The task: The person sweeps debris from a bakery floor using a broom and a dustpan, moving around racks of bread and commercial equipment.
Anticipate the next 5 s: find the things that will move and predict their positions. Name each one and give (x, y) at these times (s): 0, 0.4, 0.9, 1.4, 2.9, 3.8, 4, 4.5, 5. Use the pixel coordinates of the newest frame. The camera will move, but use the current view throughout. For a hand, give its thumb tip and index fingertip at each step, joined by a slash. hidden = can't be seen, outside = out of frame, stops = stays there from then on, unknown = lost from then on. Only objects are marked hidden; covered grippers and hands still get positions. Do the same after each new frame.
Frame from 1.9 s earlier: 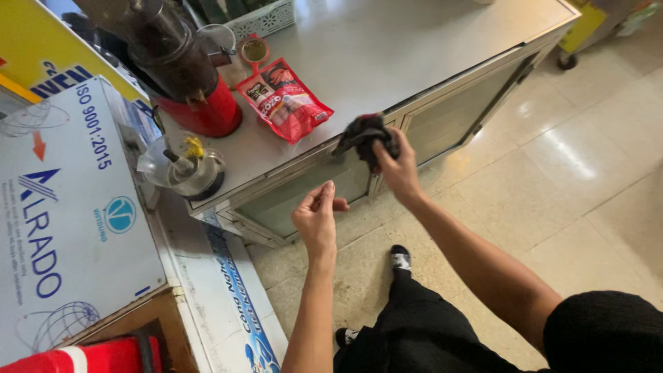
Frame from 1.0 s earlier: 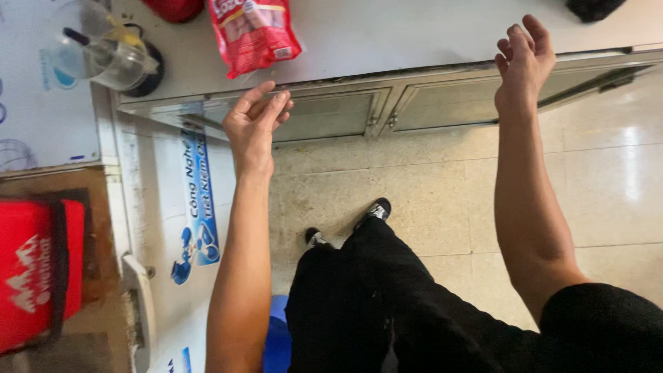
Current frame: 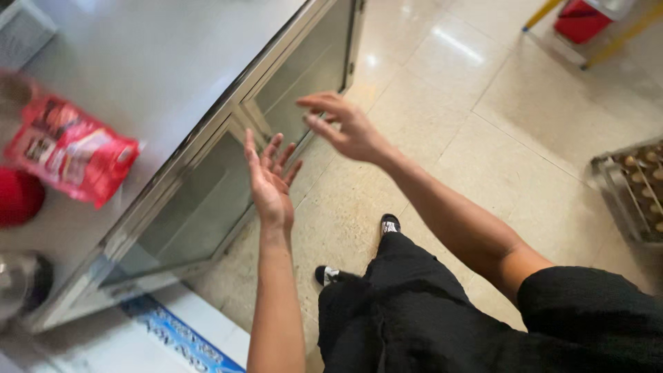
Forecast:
left hand: (248, 155)/(250, 133) (536, 41)/(539, 34) outside outside outside outside outside outside outside
right hand: (309, 120)/(297, 103) (527, 32)/(506, 17) outside outside outside outside outside outside outside

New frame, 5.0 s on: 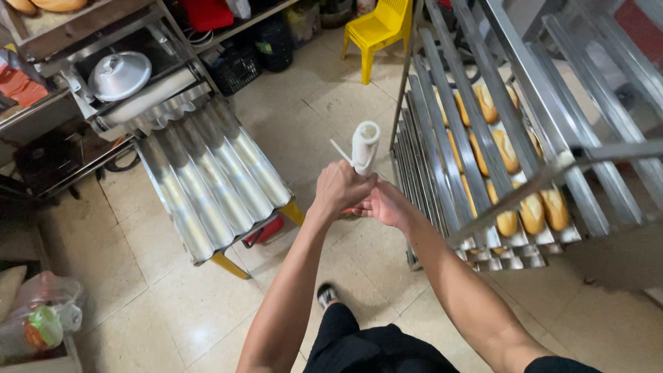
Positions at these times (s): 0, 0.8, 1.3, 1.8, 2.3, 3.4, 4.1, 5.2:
grass broom with red and white handle: (357, 181) outside outside outside outside outside outside (352, 36)
small yellow plastic chair: (379, 29) (379, 29) (379, 29) (385, 31) (381, 48) (445, 57) (451, 64) (451, 64)
left hand: (374, 176)/(356, 180) outside outside outside outside outside outside outside
right hand: (367, 173)/(351, 185) outside outside outside outside outside outside (367, 48)/(366, 46)

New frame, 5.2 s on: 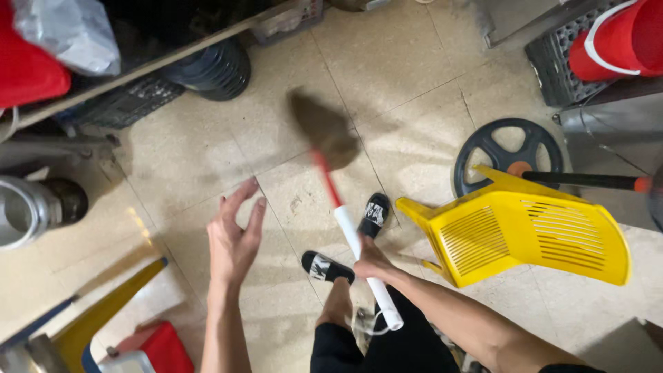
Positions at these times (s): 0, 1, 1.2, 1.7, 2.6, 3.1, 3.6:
grass broom with red and white handle: (340, 210) (320, 170) (295, 246) (243, 172) (276, 349) (316, 325) outside
left hand: (262, 200)/(252, 178) (189, 297)/(177, 284) (175, 346)/(159, 331) outside outside outside outside
right hand: (357, 255)/(361, 226) (353, 215)/(351, 190) (350, 259)/(337, 242) (296, 183)/(283, 168) (329, 315)/(298, 312) (347, 337)/(346, 333) outside

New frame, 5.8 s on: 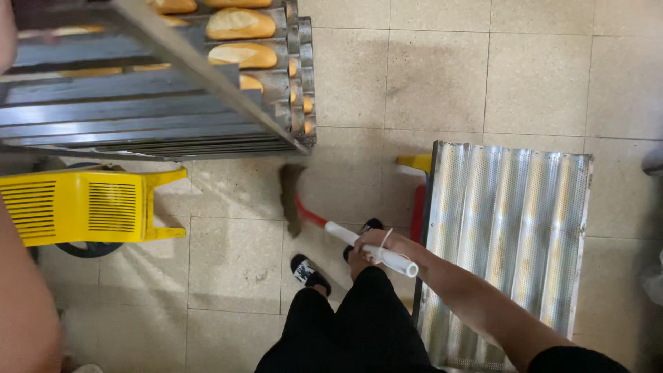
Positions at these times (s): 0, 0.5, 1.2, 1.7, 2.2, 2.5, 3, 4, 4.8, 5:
grass broom with red and white handle: (328, 226) (390, 137) (389, 39) (324, 39) outside outside outside outside outside outside
right hand: (359, 243)/(359, 249) (412, 148)/(412, 154) (401, 86)/(403, 81) (342, 61)/(338, 62) (496, 30)/(509, 27) outside outside outside outside outside

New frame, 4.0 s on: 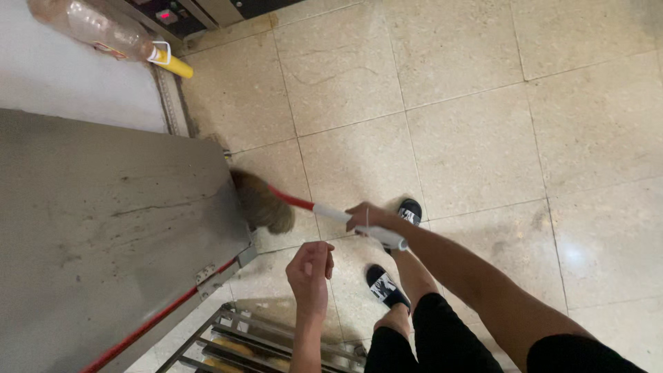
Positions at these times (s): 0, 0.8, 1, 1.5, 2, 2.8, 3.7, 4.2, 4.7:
grass broom with red and white handle: (315, 208) (467, 117) (350, 135) (321, 86) (339, 36) (584, 18) (634, 10) outside outside
left hand: (324, 243)/(335, 249) (344, 91)/(354, 102) (339, 88)/(346, 98) (287, 54)/(301, 64) (350, 22)/(358, 35) outside outside outside outside
right hand: (348, 228)/(345, 216) (468, 186)/(486, 166) (375, 194)/(381, 174) (345, 119)/(344, 120) (352, 74)/(356, 76) (556, 80)/(571, 79) (621, 33)/(611, 49) outside outside

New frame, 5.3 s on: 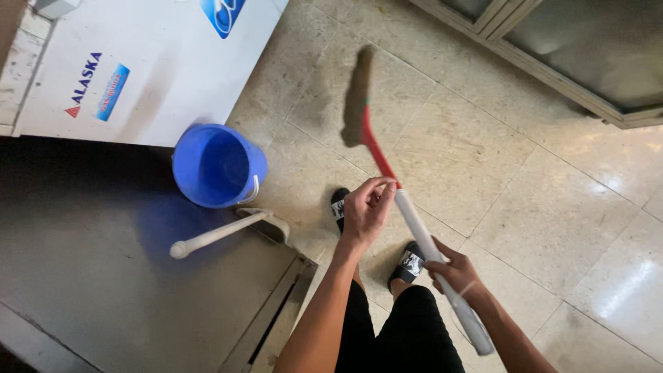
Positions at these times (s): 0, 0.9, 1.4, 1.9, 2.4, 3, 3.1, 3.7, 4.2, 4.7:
grass broom with red and white handle: (399, 191) (432, 149) (315, 59) (468, 116) (459, 110) (626, 268) (612, 261) (564, 275) (626, 320) (641, 358)
left hand: (392, 185)/(393, 182) (360, 107)/(363, 107) (334, 105)/(338, 105) (388, 116)/(394, 116) (484, 162)/(487, 160) (586, 264)/(581, 259) (591, 271)/(585, 266) (616, 289)/(606, 285) (662, 335)/(653, 332) outside
right hand: (424, 264)/(428, 237) (433, 215)/(452, 199) (329, 99)/(333, 101) (467, 156)/(461, 163) (448, 160)/(447, 154) (582, 290)/(583, 287) (558, 294)/(568, 291) (552, 324)/(550, 314) outside/(592, 364) outside

